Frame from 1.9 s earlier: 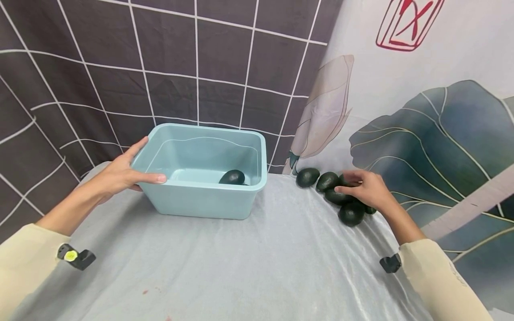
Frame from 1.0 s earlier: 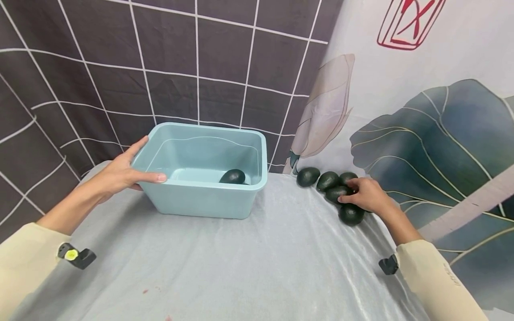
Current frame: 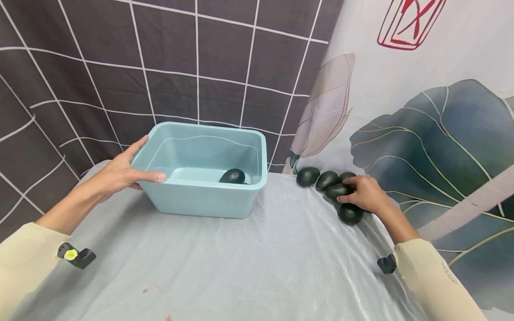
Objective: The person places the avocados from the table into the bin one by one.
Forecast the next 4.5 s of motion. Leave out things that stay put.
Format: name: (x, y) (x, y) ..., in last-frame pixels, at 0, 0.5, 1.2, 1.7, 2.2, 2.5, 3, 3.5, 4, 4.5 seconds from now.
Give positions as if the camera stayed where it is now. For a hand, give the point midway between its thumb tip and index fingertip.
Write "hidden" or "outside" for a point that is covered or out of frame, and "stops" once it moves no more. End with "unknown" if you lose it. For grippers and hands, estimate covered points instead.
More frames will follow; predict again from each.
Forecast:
dark green avocado: (338, 192) (341, 186) (336, 176) (329, 167) (321, 163) (315, 158) (304, 152) (296, 144) (288, 139) (280, 136)
right hand: (344, 192) (347, 186) (343, 174) (335, 167) (326, 163) (321, 158) (310, 152) (303, 144) (296, 139) (287, 136)

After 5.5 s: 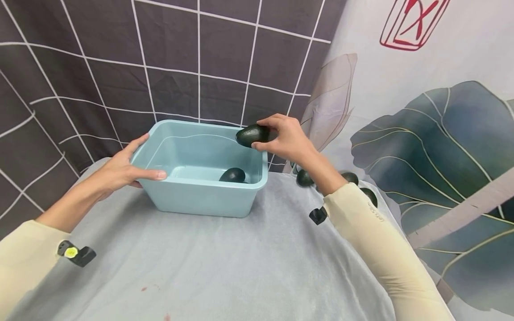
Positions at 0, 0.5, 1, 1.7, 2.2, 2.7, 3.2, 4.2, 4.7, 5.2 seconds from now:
dark green avocado: (253, 136) (249, 139) (236, 168) stops
right hand: (258, 134) (254, 137) (256, 139) (272, 142) (282, 148) (292, 156) (299, 163) (324, 182) (340, 193) (352, 203)

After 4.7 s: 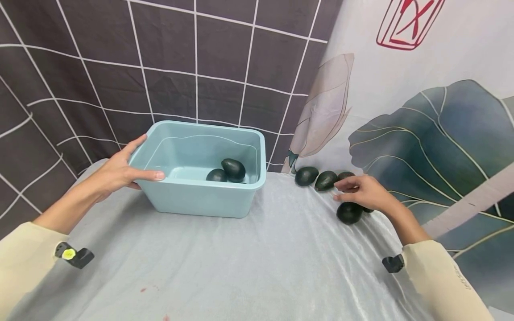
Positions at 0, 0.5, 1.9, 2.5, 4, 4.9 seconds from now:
dark green avocado: (349, 212) (350, 212) (345, 207) (335, 195) (326, 169) (308, 150)
right hand: (338, 193) (350, 202) (349, 208) (341, 196) (332, 171) (312, 152)

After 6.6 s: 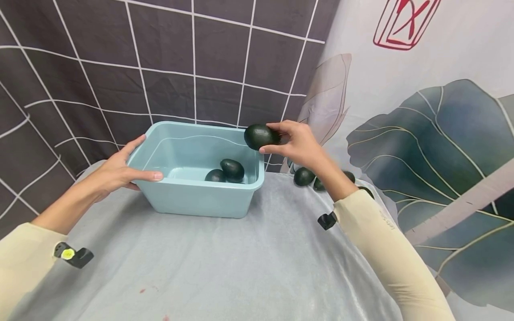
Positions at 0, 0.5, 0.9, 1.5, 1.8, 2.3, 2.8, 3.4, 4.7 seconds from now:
dark green avocado: (262, 137) (250, 141) (238, 164) (182, 169) stops
right hand: (266, 139) (254, 143) (249, 145) (258, 146) (264, 147) (276, 150) (289, 156) (302, 162) (338, 168)

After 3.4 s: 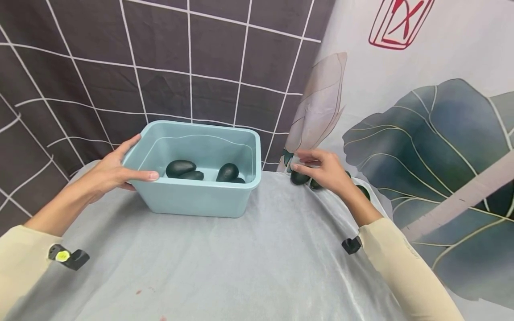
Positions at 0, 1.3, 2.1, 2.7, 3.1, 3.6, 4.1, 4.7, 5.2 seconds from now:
dark green avocado: (362, 194) (362, 194) (362, 194) (358, 197) (357, 198) (359, 194) (358, 185) (350, 171) (341, 163)
right hand: (299, 161) (334, 167) (362, 178) (368, 197) (368, 198) (368, 195) (364, 186) (356, 172) (347, 164)

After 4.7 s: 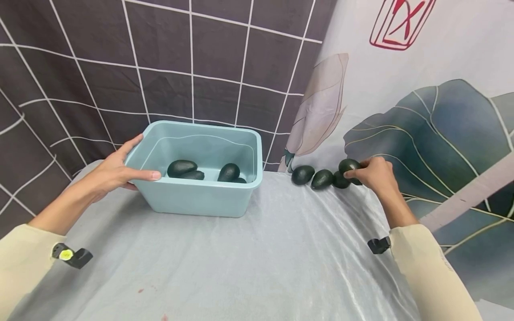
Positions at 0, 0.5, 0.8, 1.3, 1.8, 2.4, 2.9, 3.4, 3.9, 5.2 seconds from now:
dark green avocado: (351, 171) (342, 163) (334, 159) (321, 155) (312, 154) (302, 147) (298, 141) (288, 135) (275, 133) (245, 132)
right hand: (357, 172) (347, 164) (340, 160) (325, 156) (314, 155) (306, 147) (300, 143) (292, 135) (278, 132) (248, 129)

